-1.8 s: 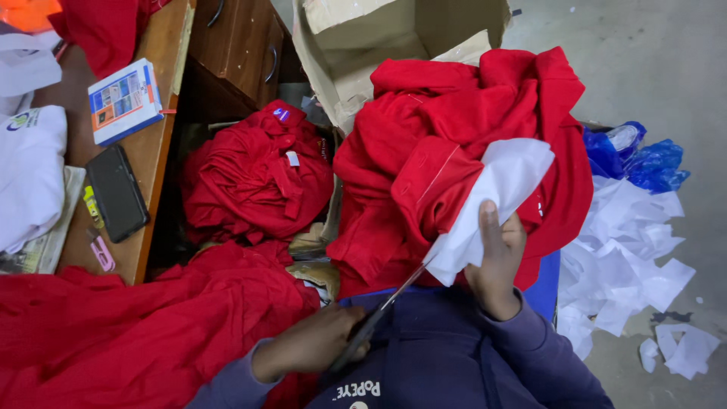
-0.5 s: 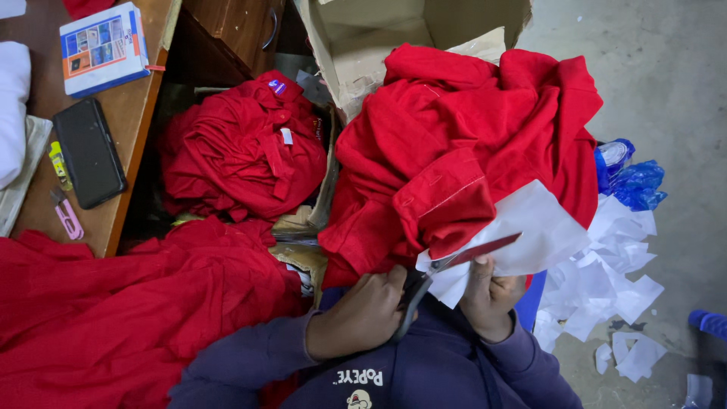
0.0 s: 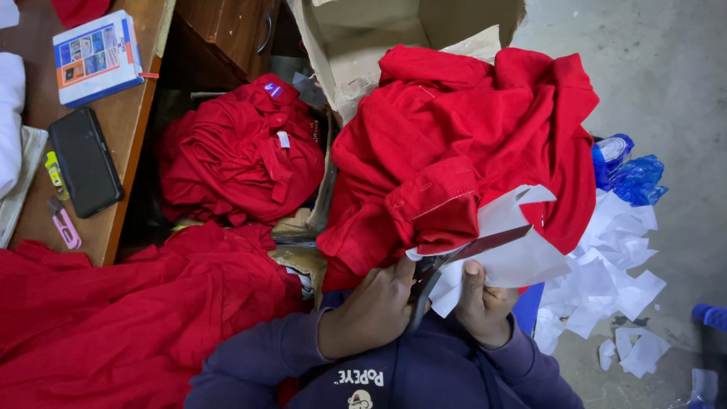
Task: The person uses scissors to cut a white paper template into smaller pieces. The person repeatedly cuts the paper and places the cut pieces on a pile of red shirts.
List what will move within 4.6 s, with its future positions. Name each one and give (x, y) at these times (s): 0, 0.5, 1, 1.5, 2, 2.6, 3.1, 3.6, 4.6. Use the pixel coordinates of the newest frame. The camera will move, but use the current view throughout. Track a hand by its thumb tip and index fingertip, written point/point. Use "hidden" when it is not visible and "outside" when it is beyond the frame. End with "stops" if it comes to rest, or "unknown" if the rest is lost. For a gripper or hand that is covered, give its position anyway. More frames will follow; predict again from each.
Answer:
large black-handled scissors: (438, 262) (440, 257) (383, 268) (346, 282) (360, 282) (365, 281) (368, 285) (356, 292) (370, 298)
white backing paper sheet: (500, 250) (488, 250) (475, 276) (485, 254) (459, 256) (450, 277) (450, 280) (479, 280) (458, 292)
red polo shirt: (454, 165) (453, 163) (470, 163) (460, 163) (460, 165) stops
left hand: (422, 301)/(419, 267) (436, 294)/(419, 269) (318, 273)/(324, 281) (294, 301)/(300, 302) (304, 321)/(314, 304) (306, 308)/(316, 307) (305, 291)/(319, 294) (303, 307)/(312, 306) (315, 325)/(323, 323)
right hand: (474, 262)/(467, 291) (467, 269)/(461, 264) (496, 272)/(461, 242) (481, 271)/(474, 259) (439, 280)/(435, 269) (419, 300)/(415, 280) (468, 269)/(433, 269) (500, 293)/(476, 268) (439, 311)/(442, 305)

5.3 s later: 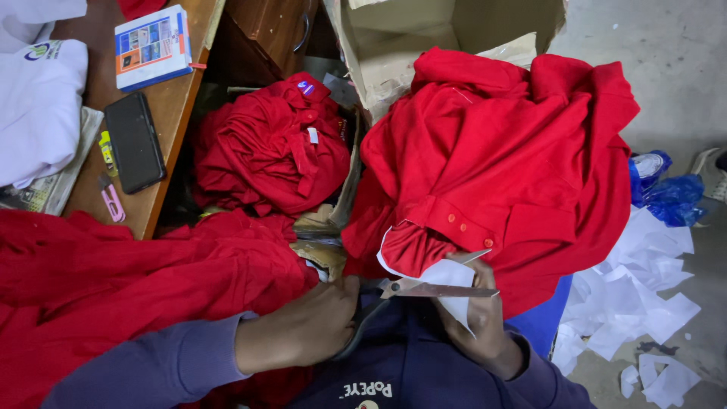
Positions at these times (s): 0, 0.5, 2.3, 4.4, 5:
large black-handled scissors: (393, 287) (383, 290) (263, 96) (263, 129) (417, 175)
white backing paper sheet: (450, 286) (437, 293) hidden hidden hidden
red polo shirt: (494, 180) (493, 178) (326, 110) (256, 120) (277, 145)
red polo shirt: hidden hidden hidden (517, 224) (491, 212)
left hand: (345, 316)/(354, 314) (336, 320)/(340, 315) (241, 110)/(228, 110) (275, 149)/(250, 142) (443, 233)/(429, 222)
right hand: (436, 298)/(449, 265) (428, 311)/(426, 304) unknown

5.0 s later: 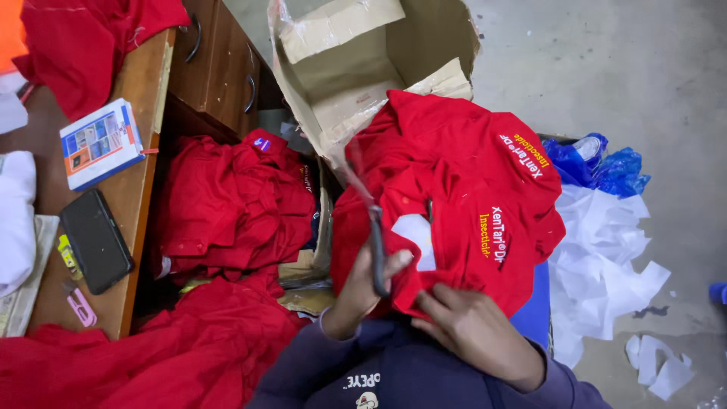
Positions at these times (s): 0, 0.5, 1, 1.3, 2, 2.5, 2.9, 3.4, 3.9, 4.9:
large black-handled scissors: (373, 210) (346, 180) (412, 163) (388, 169) (407, 229) (331, 193) (353, 201) (359, 192) (388, 226) (390, 318)
white backing paper sheet: (413, 239) (411, 235) (455, 241) (440, 229) (477, 223) (431, 237) (443, 243) (440, 219) (461, 217) (480, 183)
red polo shirt: (449, 227) (444, 238) (440, 237) (431, 239) (413, 231) (423, 233) (436, 227) (423, 220) (411, 215) (413, 220)
left hand: (411, 258)/(396, 251) (386, 237)/(407, 208) (442, 232)/(451, 202) (424, 232)/(427, 203) (427, 277)/(418, 251) (369, 225)/(363, 226) (406, 232)/(383, 198) (406, 230)/(388, 223) (437, 279)/(426, 267) (378, 355)/(374, 345)
right hand: (413, 327)/(415, 300) (434, 272)/(435, 257) (435, 284)/(435, 272) (422, 270)/(415, 246) (501, 212)/(492, 205) (466, 205)/(453, 215) (476, 230)/(478, 199) (400, 323)/(426, 253) (465, 247)/(457, 245) (484, 210)/(472, 199)

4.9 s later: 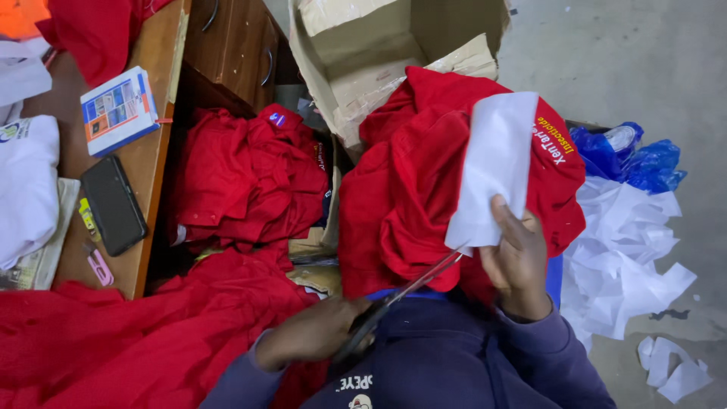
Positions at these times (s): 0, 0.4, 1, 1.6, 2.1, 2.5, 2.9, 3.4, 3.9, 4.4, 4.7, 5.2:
large black-handled scissors: (390, 301) (409, 288) (433, 265) (437, 250) (440, 237) (436, 229) (371, 185) (452, 107) (329, 142) (381, 219) (369, 195) (429, 214)
white backing paper sheet: (494, 170) (496, 180) (503, 185) (506, 186) (501, 194) (488, 202) (472, 175) (451, 189) (432, 182) (465, 191) (465, 186) (471, 182)
white paper strip: hidden hidden hidden hidden hidden hidden hidden (622, 205) (616, 229) stops
red polo shirt: (420, 204) (415, 203) (417, 200) (411, 194) (406, 193) (404, 196) (413, 200) (429, 207) (434, 215) (423, 214) (417, 211) (412, 209)
left hand: (373, 336)/(371, 326) (398, 337)/(397, 322) (431, 314)/(425, 305) (436, 293)/(422, 288) (441, 284)/(424, 277) (440, 270)/(425, 265) (403, 213)/(395, 200) (460, 137)/(450, 112) (409, 148)/(390, 138) (439, 241)/(423, 226) (418, 231)/(409, 228) (444, 254)/(427, 225)
right hand: (495, 199)/(484, 187) (488, 216)/(469, 207) (480, 233)/(468, 219) (477, 238)/(474, 251) (470, 242)/(480, 266) (461, 242)/(485, 269) (469, 230)/(461, 234) (582, 235)/(604, 224) (466, 246)/(452, 227) (503, 143)/(509, 148) (510, 170)/(536, 153) (427, 240)/(435, 230)

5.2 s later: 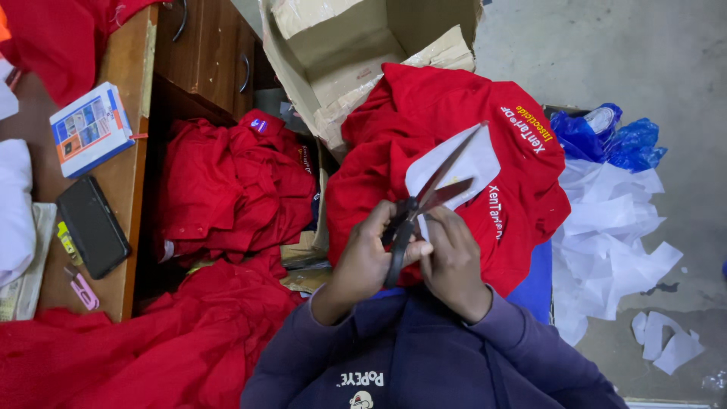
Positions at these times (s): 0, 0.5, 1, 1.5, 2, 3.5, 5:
large black-handled scissors: (415, 208) (396, 287) (402, 258) (404, 260) (378, 274) (383, 284) (413, 184)
white backing paper sheet: (454, 173) (493, 180) (459, 198) (456, 218) (444, 231) (443, 258) (438, 285)
left hand: (432, 247)/(414, 220) (382, 326)/(378, 310) (391, 300)/(381, 279) (394, 301)/(384, 283) (340, 305)/(342, 292) (354, 314)/(355, 304) (406, 208)/(385, 191)
right hand: (415, 235)/(422, 223) (489, 203)/(477, 188) (452, 232)/(446, 247) (441, 247)/(450, 272) (504, 215)/(442, 211) (425, 287)/(425, 285) (468, 273)/(457, 236)

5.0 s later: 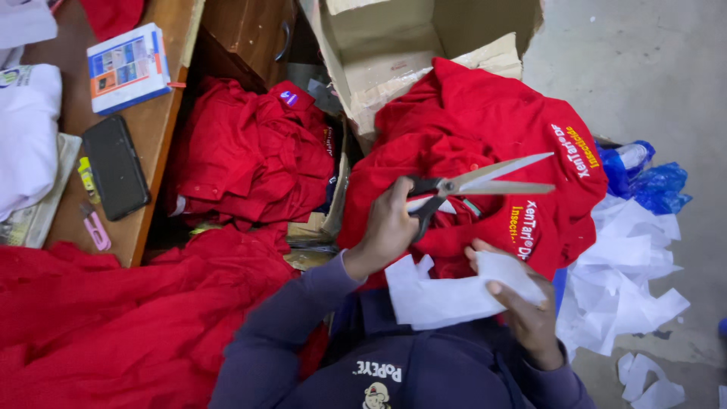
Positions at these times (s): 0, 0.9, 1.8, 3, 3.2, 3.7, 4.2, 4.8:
large black-handled scissors: (448, 187) (274, 157) (323, 152) (330, 221) (367, 193) (335, 200) (313, 181) (391, 185)
white backing paper sheet: (460, 293) (491, 268) (691, 249) hidden hidden hidden hidden hidden
white backing paper sheet: hidden hidden hidden hidden hidden (461, 194) (413, 208) (449, 232)
red polo shirt: (415, 199) (242, 152) (271, 158) stops
red polo shirt: hidden (451, 204) (451, 204) (463, 239) (464, 241) (457, 229) (449, 220) (467, 234)
left hand: (436, 211)/(417, 190) (270, 172)/(260, 166) (341, 176)/(329, 176) (388, 262)/(377, 222) (412, 254)/(412, 214) (400, 236)/(379, 219) (364, 230)/(363, 203) (399, 238)/(419, 213)
right hand: (491, 287)/(483, 247) (519, 267)/(530, 256) (626, 235)/(615, 253) (434, 281)/(437, 293) (429, 271)/(419, 259) (467, 246)/(463, 222) (414, 263)/(398, 275) (454, 229)/(441, 222)

